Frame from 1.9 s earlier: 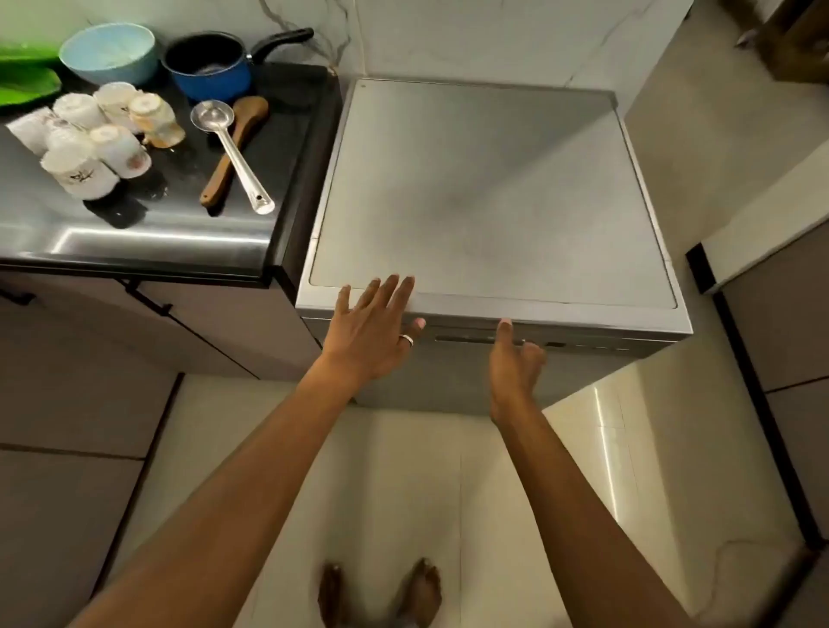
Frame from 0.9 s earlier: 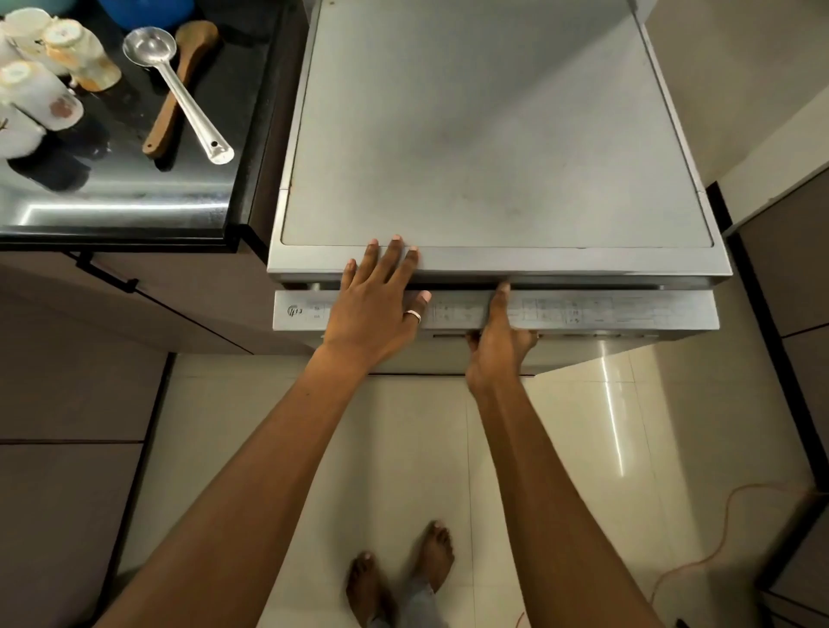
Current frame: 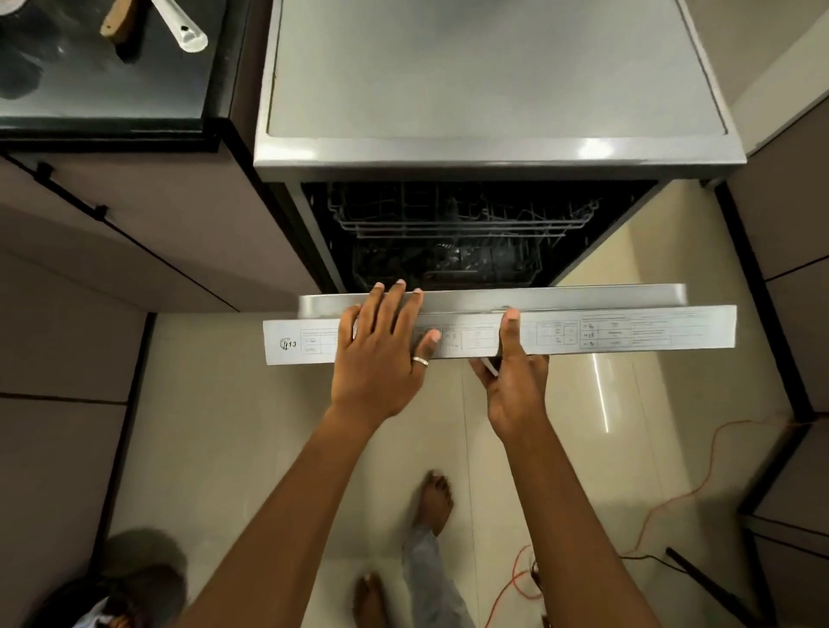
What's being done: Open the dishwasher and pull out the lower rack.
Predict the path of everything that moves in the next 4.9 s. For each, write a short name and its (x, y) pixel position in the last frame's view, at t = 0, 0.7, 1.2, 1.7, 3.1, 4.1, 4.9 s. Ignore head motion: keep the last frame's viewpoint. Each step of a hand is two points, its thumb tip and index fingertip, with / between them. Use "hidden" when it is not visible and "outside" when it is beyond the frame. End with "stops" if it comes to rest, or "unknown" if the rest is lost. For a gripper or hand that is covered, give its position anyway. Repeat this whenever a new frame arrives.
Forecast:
silver dishwasher door: (492, 324) (479, 405) (461, 445) (450, 432) (444, 435) stops
upper wire dishwasher rack: (460, 210) (460, 210) (460, 210) (460, 210) (460, 210) (458, 216) (462, 293)
left hand: (430, 335)/(411, 297) (422, 455)/(414, 438) (418, 543)/(413, 519) (418, 544)/(411, 523) (420, 321)/(401, 278) (411, 275)/(399, 276) (418, 408)/(399, 426)
right hand: (506, 314)/(511, 316) (473, 447)/(484, 426) (463, 542)/(470, 513) (451, 536)/(455, 519) (450, 318)/(470, 281) (437, 279)/(452, 265) (446, 411)/(463, 416)

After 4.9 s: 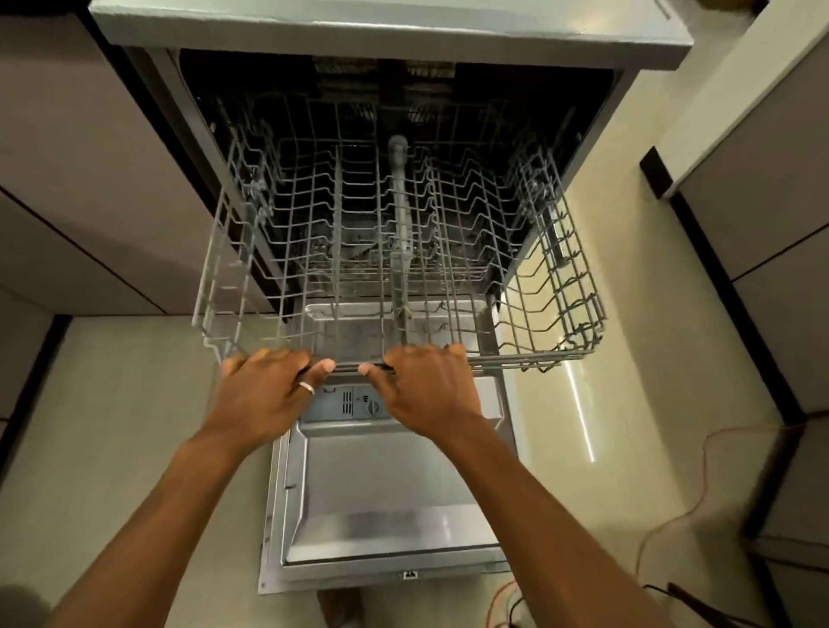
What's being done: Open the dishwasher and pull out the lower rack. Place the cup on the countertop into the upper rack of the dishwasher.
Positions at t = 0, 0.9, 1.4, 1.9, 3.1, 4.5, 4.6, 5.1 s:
upper wire dishwasher rack: (402, 253) (404, 295) (402, 270) stops
left hand: (327, 361)/(304, 389) (312, 471)/(304, 462) outside/(48, 458) unknown
right hand: (365, 364)/(392, 380) (376, 470)/(398, 458) (259, 546)/(377, 524) unknown

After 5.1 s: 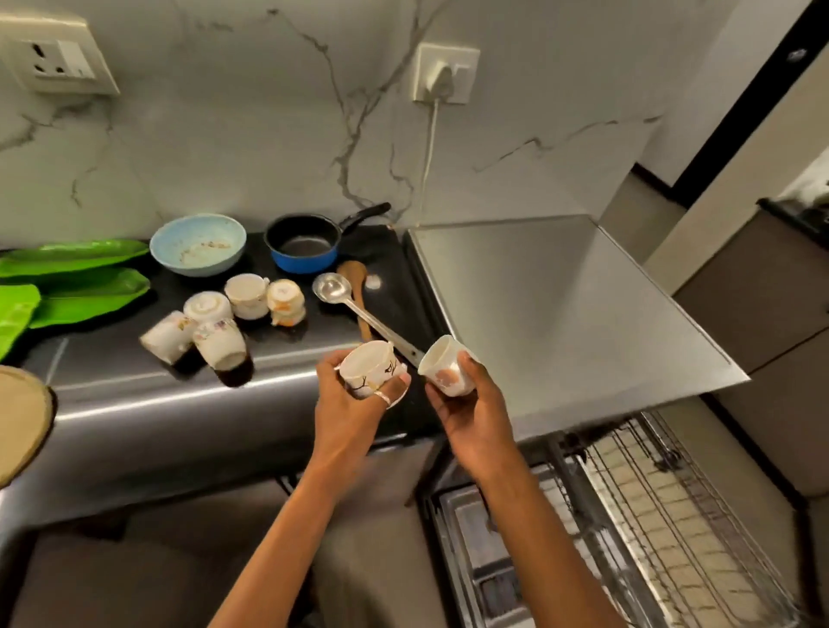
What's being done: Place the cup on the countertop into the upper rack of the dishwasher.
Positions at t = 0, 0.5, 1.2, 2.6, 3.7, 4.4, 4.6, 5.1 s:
white cup with dark branch pattern: (368, 369) (588, 541) outside outside stops
white cup with red flower: (448, 365) (659, 553) (660, 618) hidden hidden hidden hidden outside
white floral cup: (220, 344) (220, 344) (220, 344) (220, 344) (222, 338) (226, 343) (265, 360) (571, 523)
white cup with orange stains: (286, 302) (286, 302) (286, 302) (286, 302) (282, 297) (309, 288) (361, 312) (625, 487)
left hand: (409, 379)/(364, 353) (624, 567)/(578, 517) outside/(616, 616) (605, 567)/(581, 525) (248, 343)/(193, 332) (214, 330)/(200, 329) (243, 349)/(262, 343) (572, 505)/(571, 507)
right hand: (459, 363)/(449, 357) (658, 553)/(665, 538) outside/(666, 593) (620, 551)/(625, 534) (269, 313)/(285, 279) (298, 259)/(298, 276) (360, 287)/(329, 302) (661, 475)/(622, 479)

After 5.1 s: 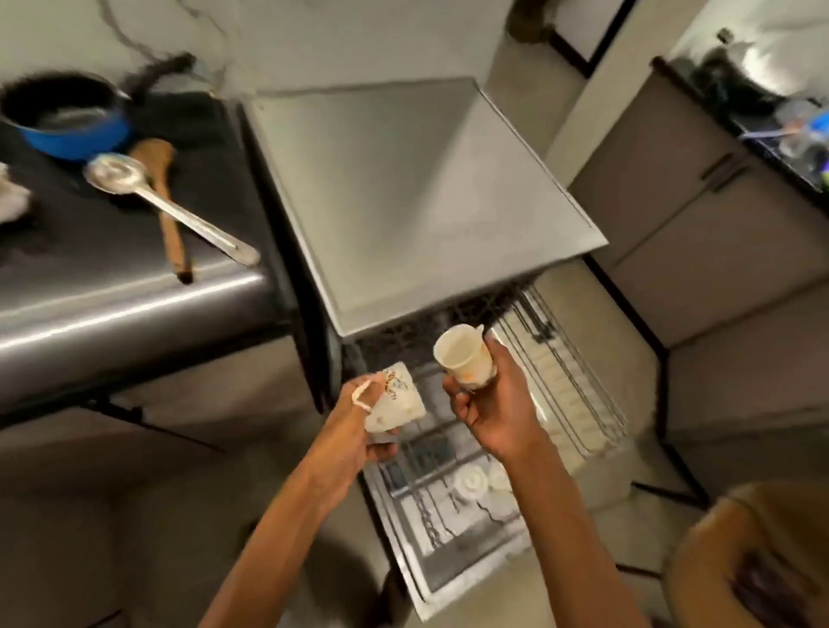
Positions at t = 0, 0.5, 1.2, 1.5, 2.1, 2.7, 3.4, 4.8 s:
white floral cup: (392, 398) (459, 439) (458, 445) (456, 445) (458, 439) (457, 441) (446, 445) (446, 445)
white cup with orange stains: (465, 356) (532, 438) (496, 426) (483, 425) (477, 433) (476, 433) hidden hidden
left hand: (383, 380)/(392, 382) (465, 451)/(455, 418) (468, 453)/(454, 423) (465, 456)/(450, 424) (465, 452)/(452, 420) (463, 458)/(454, 423) (378, 403)/(343, 376) outside
right hand: (482, 337)/(450, 347) (543, 427)/(534, 427) (489, 428)/(502, 403) (476, 432)/(484, 405) (470, 443)/(473, 407) (470, 443)/(473, 406) (396, 375)/(401, 365) outside

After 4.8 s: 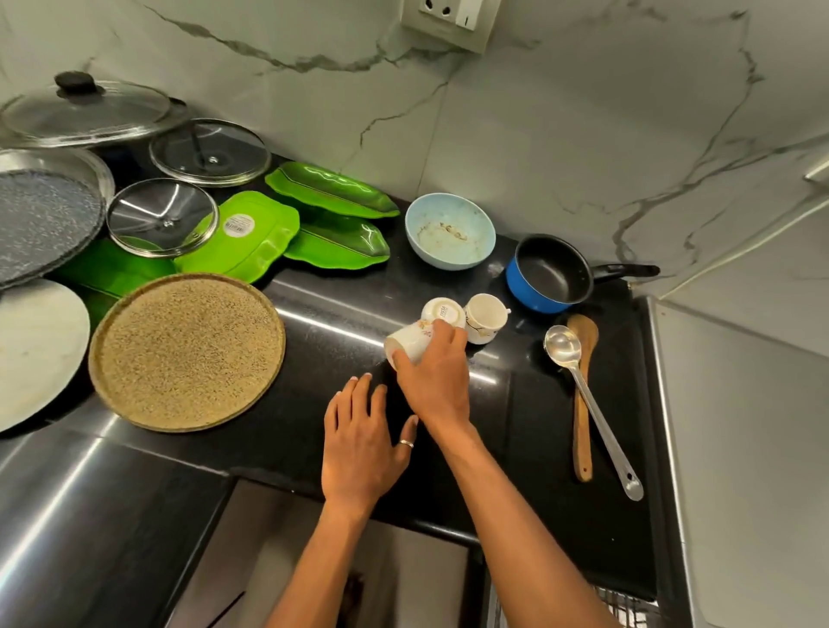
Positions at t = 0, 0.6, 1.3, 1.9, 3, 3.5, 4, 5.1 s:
white cup with purple and yellow flowers: (409, 343) (526, 378) (655, 456) outside outside outside outside outside
small white patterned cup: (443, 315) (443, 315) (445, 322) outside outside outside outside outside
left hand: (408, 421)/(376, 392) (412, 402)/(381, 377) (468, 327)/(428, 302) outside outside outside outside outside
right hand: (395, 344)/(431, 323) (526, 344)/(491, 339) (639, 411)/(584, 394) outside outside outside outside outside

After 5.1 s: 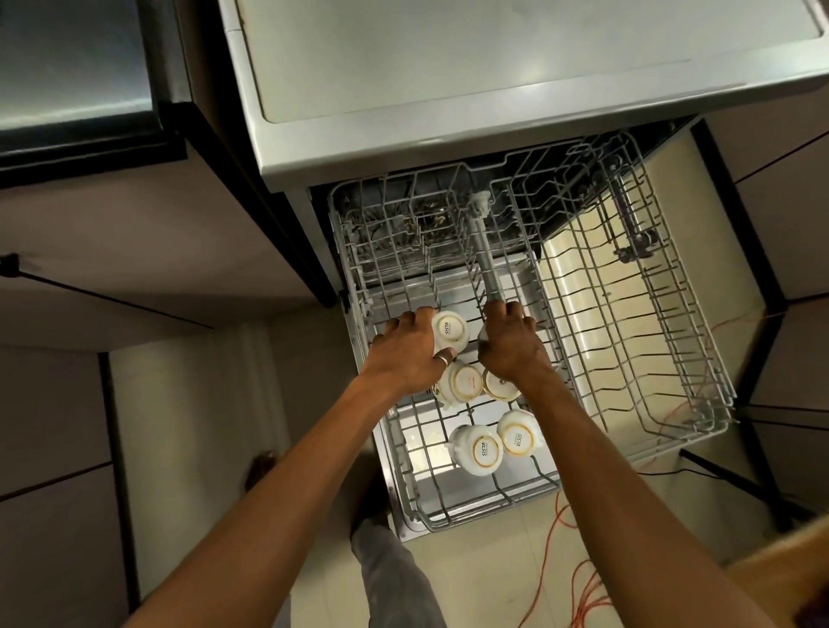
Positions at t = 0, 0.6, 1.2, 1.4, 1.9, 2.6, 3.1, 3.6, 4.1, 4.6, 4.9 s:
white cup with yellow and black motif: outside outside outside outside outside outside outside outside outside (156, 95) (462, 312)
left hand: (452, 353)/(431, 316) (452, 353)/(432, 317) (452, 356)/(431, 315) (452, 351)/(434, 315) (343, 288)/(316, 238) outside outside outside outside outside (370, 119)/(394, 62)
right hand: (483, 348)/(491, 312) (481, 348)/(482, 307) (487, 356)/(473, 318) (479, 349)/(483, 302) (346, 285)/(360, 269) outside outside outside outside (54, 35)/(184, 57) (456, 299)/(481, 295)

